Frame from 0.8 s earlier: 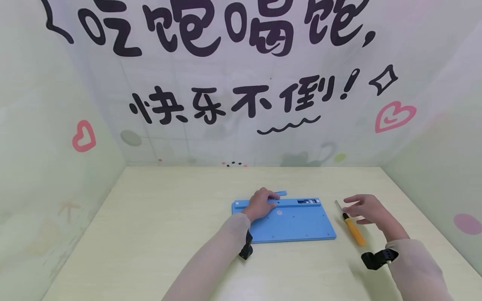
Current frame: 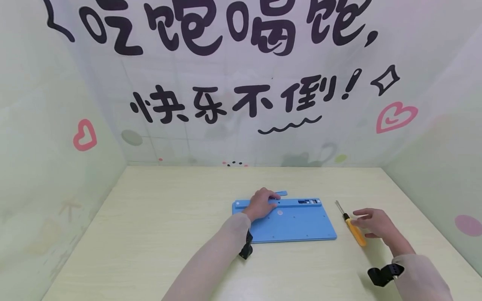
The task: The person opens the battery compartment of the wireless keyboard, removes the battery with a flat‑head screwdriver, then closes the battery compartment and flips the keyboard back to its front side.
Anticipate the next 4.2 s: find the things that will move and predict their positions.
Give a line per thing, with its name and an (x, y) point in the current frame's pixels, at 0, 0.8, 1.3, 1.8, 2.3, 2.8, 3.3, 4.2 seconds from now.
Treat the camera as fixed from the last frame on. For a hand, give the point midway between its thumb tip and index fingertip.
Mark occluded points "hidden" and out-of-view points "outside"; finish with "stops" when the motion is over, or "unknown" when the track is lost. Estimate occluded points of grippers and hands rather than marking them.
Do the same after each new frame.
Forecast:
yellow-handled flat-head screwdriver: (350, 223) (349, 223) (348, 223) (344, 218) (338, 213) (336, 208) (337, 205) (335, 200)
right hand: (355, 220) (352, 226) (350, 226) (346, 221) (341, 215) (339, 210) (339, 207) (339, 201)

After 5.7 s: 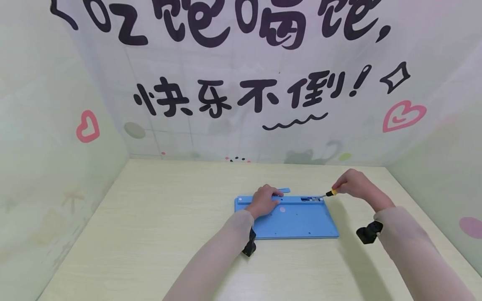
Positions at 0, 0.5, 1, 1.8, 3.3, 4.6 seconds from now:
yellow-handled flat-head screwdriver: (335, 191) (325, 187) (332, 189) (335, 190) (340, 202) (349, 215)
left hand: (283, 199) (283, 199) (283, 199) (283, 199) (284, 198) (307, 199)
right hand: (337, 191) (330, 184) (335, 187) (336, 189) (344, 203) (351, 218)

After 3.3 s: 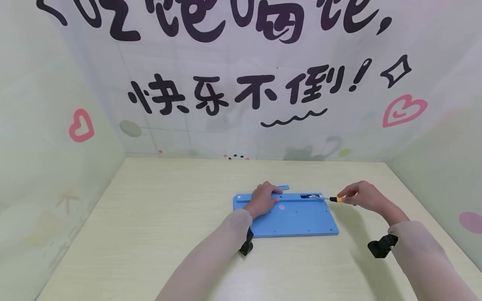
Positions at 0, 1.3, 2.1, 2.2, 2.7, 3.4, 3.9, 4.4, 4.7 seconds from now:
yellow-handled flat-head screwdriver: (340, 200) (349, 212) (358, 220) stops
left hand: (283, 196) (306, 196) (312, 197) stops
right hand: (344, 200) (351, 216) (360, 224) stops

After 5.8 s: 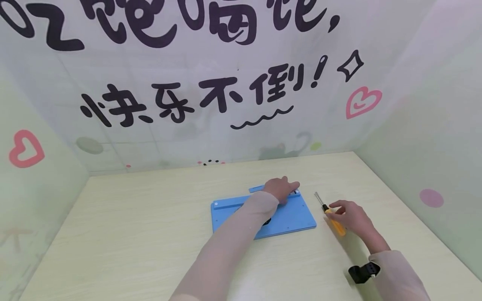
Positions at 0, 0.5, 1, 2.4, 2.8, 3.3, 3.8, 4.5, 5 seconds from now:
small black battery: hidden hidden (290, 193) (280, 186) (269, 187) (257, 185) (243, 190) (239, 193) (239, 193)
left hand: (291, 195) (293, 194) (292, 195) (285, 189) (275, 190) (262, 189) (247, 193) (242, 194) (241, 193)
right hand: (331, 214) (312, 210) (305, 211) stops

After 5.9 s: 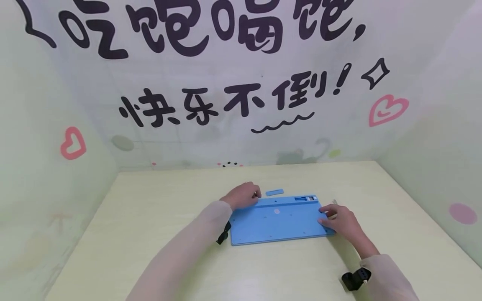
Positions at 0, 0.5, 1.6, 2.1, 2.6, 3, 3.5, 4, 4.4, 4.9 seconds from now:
blue battery cover: (274, 192) (274, 192) (274, 192) (274, 192) (274, 192) (274, 192) (274, 192) (273, 192) (275, 190) (285, 190)
right hand: (322, 218) (322, 218) (316, 204) (300, 189) (284, 184) (276, 189) (273, 192) (272, 192) (275, 189) (285, 190)

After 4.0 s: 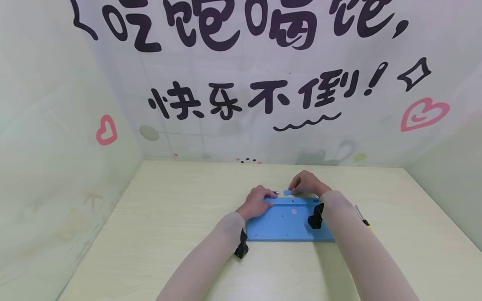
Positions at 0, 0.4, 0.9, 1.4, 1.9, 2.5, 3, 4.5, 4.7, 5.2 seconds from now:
blue battery cover: (292, 191) (294, 190) (305, 191) (314, 195) (323, 199) stops
right hand: (292, 191) (295, 189) (305, 191) (314, 194) (323, 197) stops

